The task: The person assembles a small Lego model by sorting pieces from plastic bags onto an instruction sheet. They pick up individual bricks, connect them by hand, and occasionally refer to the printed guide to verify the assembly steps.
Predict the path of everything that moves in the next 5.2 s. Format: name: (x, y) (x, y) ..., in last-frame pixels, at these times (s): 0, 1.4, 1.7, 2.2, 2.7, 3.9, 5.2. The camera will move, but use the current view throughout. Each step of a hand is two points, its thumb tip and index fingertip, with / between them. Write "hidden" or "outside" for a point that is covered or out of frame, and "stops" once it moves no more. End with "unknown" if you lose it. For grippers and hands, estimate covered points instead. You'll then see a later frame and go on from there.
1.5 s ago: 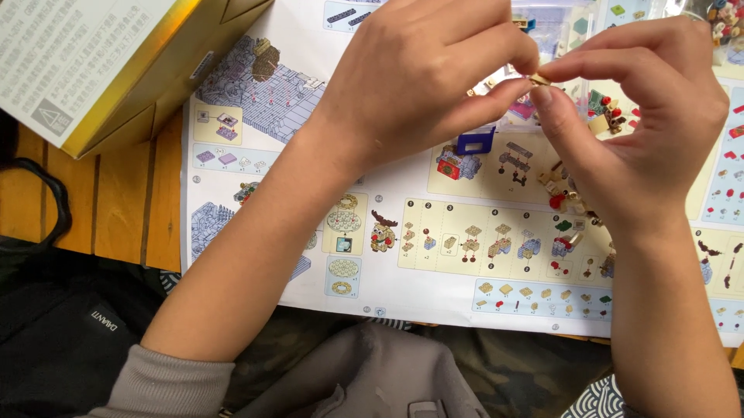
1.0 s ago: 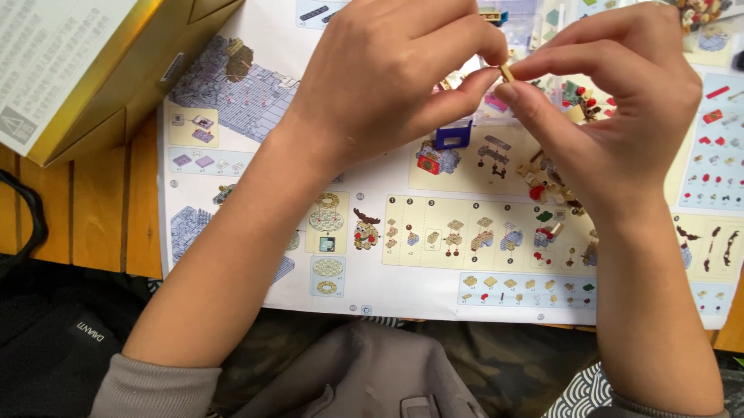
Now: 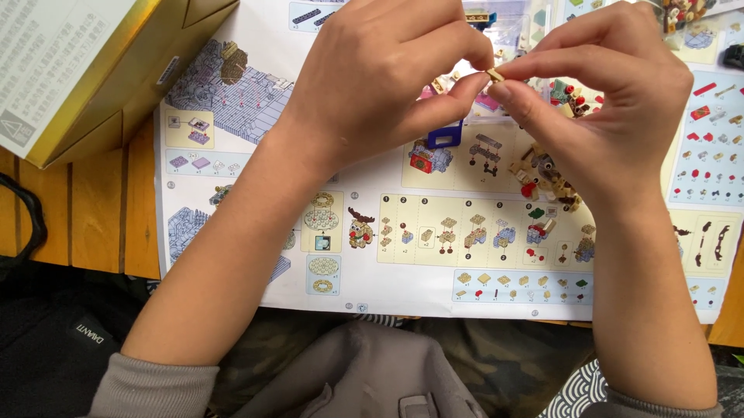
small tan brick: (495, 75) (491, 81) (489, 84) (490, 85) (475, 83) stops
left hand: (478, 56)/(473, 65) (486, 72)/(481, 73) (483, 83)/(477, 76) (485, 86)/(475, 77) (465, 86)/(460, 79) (462, 85)/(460, 81) (469, 83)/(464, 78)
right hand: (488, 70)/(508, 64) (685, 75)/(658, 109) (705, 82)/(654, 127) (652, 92)/(634, 84) (669, 92)/(648, 116) (625, 137)/(612, 137) (589, 152)/(585, 137)

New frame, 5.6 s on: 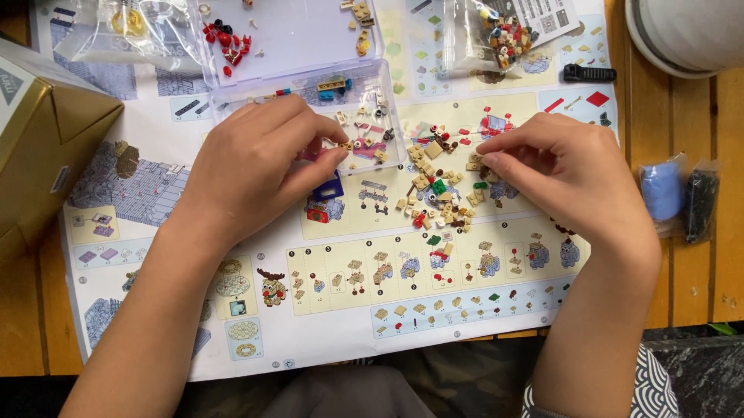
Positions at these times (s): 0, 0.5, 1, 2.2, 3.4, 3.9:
small tan brick: (348, 145) (344, 145) (344, 146) (297, 267) (307, 247) hidden
small tan brick: hidden hidden hidden (342, 267) (319, 229) hidden
left hand: (339, 148)/(333, 143) (333, 145)/(332, 142) (332, 144)/(331, 143) (298, 276)/(287, 274) (301, 250)/(294, 249) (304, 226)/(301, 223)
right hand: (486, 160)/(479, 155) (500, 173)/(483, 164) (465, 189)/(456, 172) (348, 269)/(353, 266) (325, 242)/(322, 225) (322, 237)/(313, 220)

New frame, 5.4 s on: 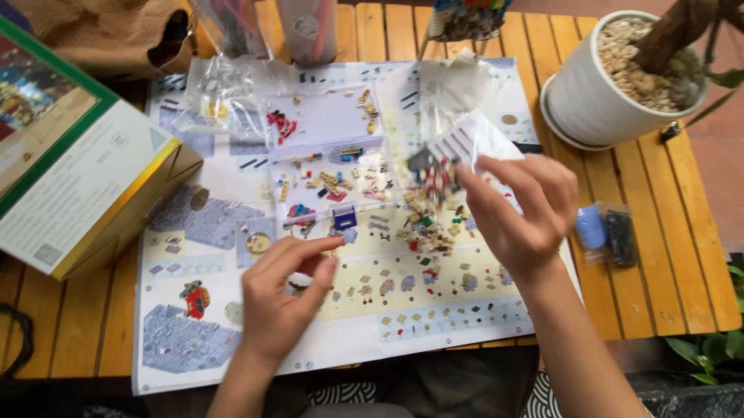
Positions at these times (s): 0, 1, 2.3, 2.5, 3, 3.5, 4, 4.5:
plastic bag of mixed bricks with a printed card: (458, 159) (413, 269) (528, 159) (477, 87) (481, 118) stops
clear plastic case with a purple latch: (328, 147) (328, 147) (328, 147) (328, 147) (325, 141) (327, 126) stops
left hand: (335, 261)/(341, 242) (371, 303)/(374, 260) (341, 277)/(355, 267) (286, 207)/(296, 181) (280, 159)/(255, 125) (266, 145)/(259, 109) stops
right hand: (463, 177)/(459, 171) (408, 314)/(413, 312) (523, 174)/(521, 169) (501, 121)/(498, 109) (387, 155)/(405, 174) (398, 146)/(414, 160) (402, 142)/(413, 161) (397, 147)/(410, 163)

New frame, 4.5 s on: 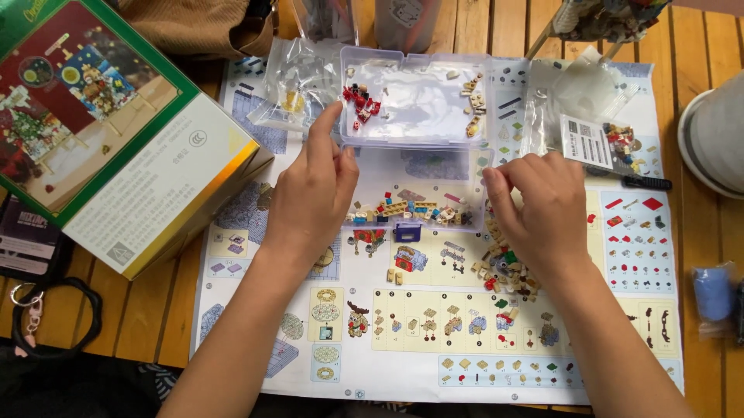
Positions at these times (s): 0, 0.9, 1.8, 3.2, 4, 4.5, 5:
clear plastic case with a purple latch: (415, 145) (419, 153) (426, 141) (413, 133) (430, 137) stops
left hand: (346, 155)/(337, 109) (336, 152)/(336, 134) (350, 162)/(343, 144) (351, 171)/(349, 146) (355, 161)/(349, 142) (344, 134)/(340, 140) (356, 139)/(350, 142)
right hand: (489, 171)/(500, 191) (485, 171)/(494, 196) (506, 135)/(508, 132) (402, 78)/(410, 67) (548, 78)/(544, 70) (618, 136)/(594, 142) (589, 138)/(563, 155)

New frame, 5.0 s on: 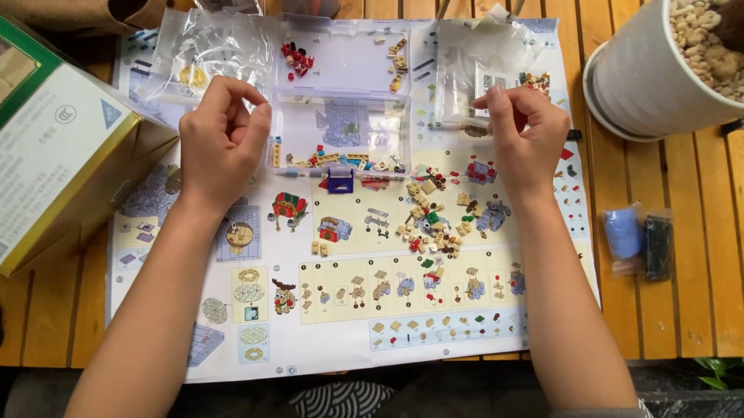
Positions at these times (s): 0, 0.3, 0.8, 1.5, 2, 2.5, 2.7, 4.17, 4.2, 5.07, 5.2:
left hand: (265, 107)/(259, 110) (269, 113)/(262, 116) (277, 116)/(271, 121) (277, 116)/(272, 120) (318, 163)/(315, 151) (327, 167)/(323, 162) (325, 164)/(320, 161) (302, 150)/(295, 150) (300, 149)/(294, 149) (289, 145)/(286, 149) (290, 144)/(287, 148)
right hand: (493, 87)/(476, 109) (487, 91)/(470, 108) (492, 87)/(478, 111) (481, 98)/(469, 114) (432, 152)/(427, 149) (496, 124)/(482, 123) (512, 118)/(492, 142) (518, 95)/(505, 143) (522, 94)/(516, 149) unknown

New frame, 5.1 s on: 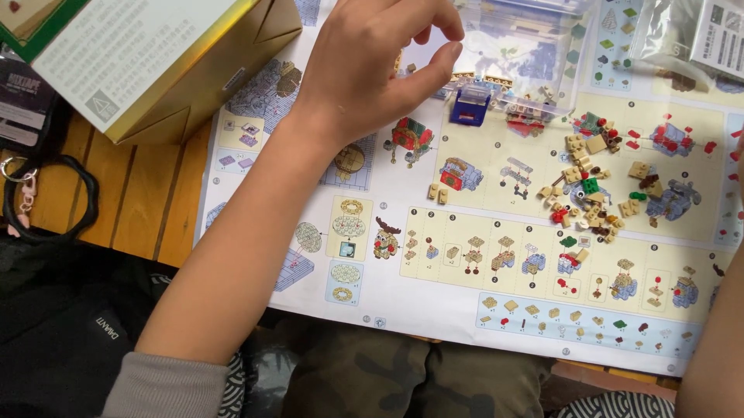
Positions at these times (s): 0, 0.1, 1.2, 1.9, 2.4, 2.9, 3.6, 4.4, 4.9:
left hand: (453, 41)/(450, 45) (454, 40)/(450, 45) (461, 47)/(462, 43) (462, 49)/(462, 48) (464, 54)/(461, 55) (467, 55)/(466, 59) (470, 50)/(468, 58) (471, 61)/(470, 73) (464, 140)/(457, 145)

